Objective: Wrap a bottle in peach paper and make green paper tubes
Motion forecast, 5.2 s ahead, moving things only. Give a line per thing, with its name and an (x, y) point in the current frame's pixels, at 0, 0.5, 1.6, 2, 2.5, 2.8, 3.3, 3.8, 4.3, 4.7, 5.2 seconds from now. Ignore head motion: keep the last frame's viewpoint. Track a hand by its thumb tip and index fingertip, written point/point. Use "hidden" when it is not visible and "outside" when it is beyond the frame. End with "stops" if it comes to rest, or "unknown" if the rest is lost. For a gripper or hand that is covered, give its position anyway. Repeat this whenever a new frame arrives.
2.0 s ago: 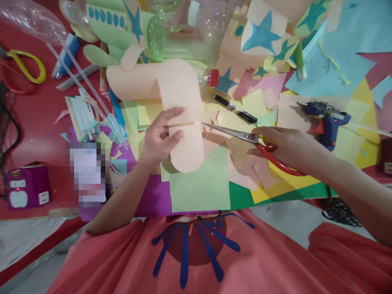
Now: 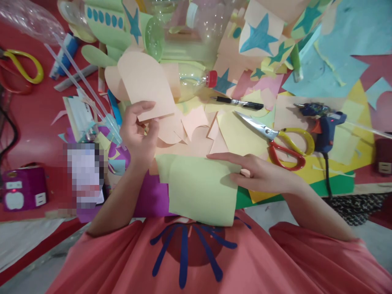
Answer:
rounded peach paper cutout: (147, 88) (160, 92) (241, 97) (240, 97) (245, 95) (213, 113) (205, 113) stops
light green paper sheet: (201, 189) (192, 160) (206, 167) (205, 171) (194, 165) (190, 167) stops
black pen: (239, 103) (239, 103) (239, 103) (239, 103) (239, 103) (239, 103) (239, 103) (236, 102) (276, 115) (289, 128) (240, 119)
left hand: (157, 118)/(152, 107) (160, 119)/(157, 110) (188, 140)/(190, 127) (192, 143)/(197, 134) (200, 175)/(217, 165) (202, 170)/(212, 167) (208, 160)/(211, 140) (210, 159)/(214, 139) stops
right hand: (232, 177)/(205, 160) (217, 132)/(213, 125) (232, 115)/(233, 131) (235, 114)/(236, 134) (238, 113)/(236, 125) (217, 127)/(224, 132) (227, 113)/(224, 113) (227, 105)/(229, 103) (274, 114)/(279, 93) (260, 123)/(255, 128) (206, 117)/(212, 121)

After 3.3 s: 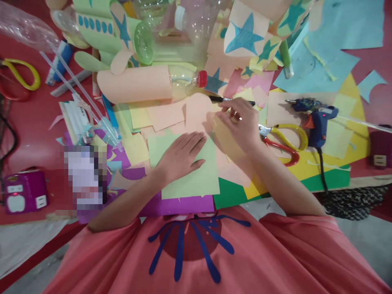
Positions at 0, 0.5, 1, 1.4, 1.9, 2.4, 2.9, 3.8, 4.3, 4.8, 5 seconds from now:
light green paper sheet: (186, 166) (186, 166) (186, 166) (186, 166) (186, 166) (186, 166) (186, 166) (186, 166) (186, 166) (218, 161) (218, 158)
black pen: (230, 100) (227, 101) (258, 114) (269, 125) (225, 117) (214, 125) (214, 127) (245, 122) (252, 118) stops
left hand: (202, 159)/(205, 139) (205, 158)/(208, 138) (205, 157)/(208, 138) (205, 157)/(209, 139) (206, 157)/(208, 140) (207, 160)/(207, 145) (208, 160)/(206, 145) (205, 160)/(208, 140) (205, 158)/(206, 142) (195, 144)/(197, 141) (202, 150)/(202, 155)
right hand: (219, 113)/(216, 113) (220, 104)/(221, 103) (260, 112)/(263, 91) (246, 121)/(244, 127) (197, 117)/(203, 121) (189, 130)/(199, 135) (189, 131)/(200, 136) (246, 112)/(230, 114) (216, 131)/(215, 137) (236, 124)/(239, 123) (227, 112)/(228, 112)

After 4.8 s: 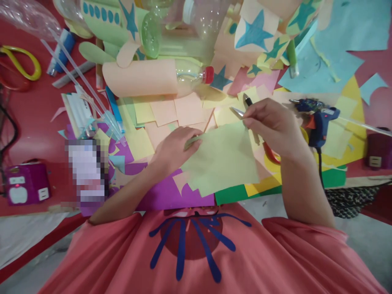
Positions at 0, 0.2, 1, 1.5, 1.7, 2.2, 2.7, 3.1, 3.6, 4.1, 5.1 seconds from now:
light green paper sheet: (222, 157) (222, 154) (213, 153) (209, 156) (204, 158) (202, 158) (201, 159) (200, 161) (201, 160) (200, 161) (209, 170)
left hand: (199, 140)/(200, 137) (207, 146)/(205, 151) (200, 139)/(196, 147) (195, 135)/(194, 125) (194, 133)/(195, 124) (194, 132)/(195, 124) (194, 133)/(196, 125) (193, 132)/(195, 127) (193, 131)/(195, 126) (193, 131)/(195, 127) (194, 144)/(186, 147)
right hand: (241, 121)/(244, 120) (234, 109)/(234, 108) (208, 153)/(204, 131) (206, 141)/(202, 137) (198, 129)/(206, 131) (204, 125)/(208, 129) (205, 123)/(209, 130) (206, 124)/(209, 130) (207, 123)/(210, 129) (208, 124)/(210, 129) (197, 138)/(201, 142)

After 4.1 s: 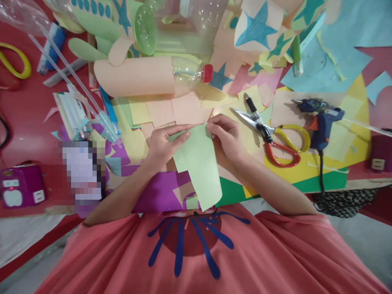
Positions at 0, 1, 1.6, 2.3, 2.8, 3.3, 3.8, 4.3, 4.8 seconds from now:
light green paper sheet: (198, 164) (207, 173) (201, 170) (191, 148) (219, 139) (209, 139) (205, 122) (198, 133) hidden
left hand: (191, 134)/(194, 128) (191, 147)/(184, 150) (184, 138)/(179, 148) (160, 120)/(157, 133) (177, 153)/(185, 150) (178, 127)/(174, 113) (200, 143)/(184, 106) (171, 132)/(172, 134) unknown
right hand: (206, 127)/(209, 131) (195, 141)/(199, 145) (204, 149)/(209, 155) (236, 146)/(242, 151) (271, 121)/(232, 146) unknown

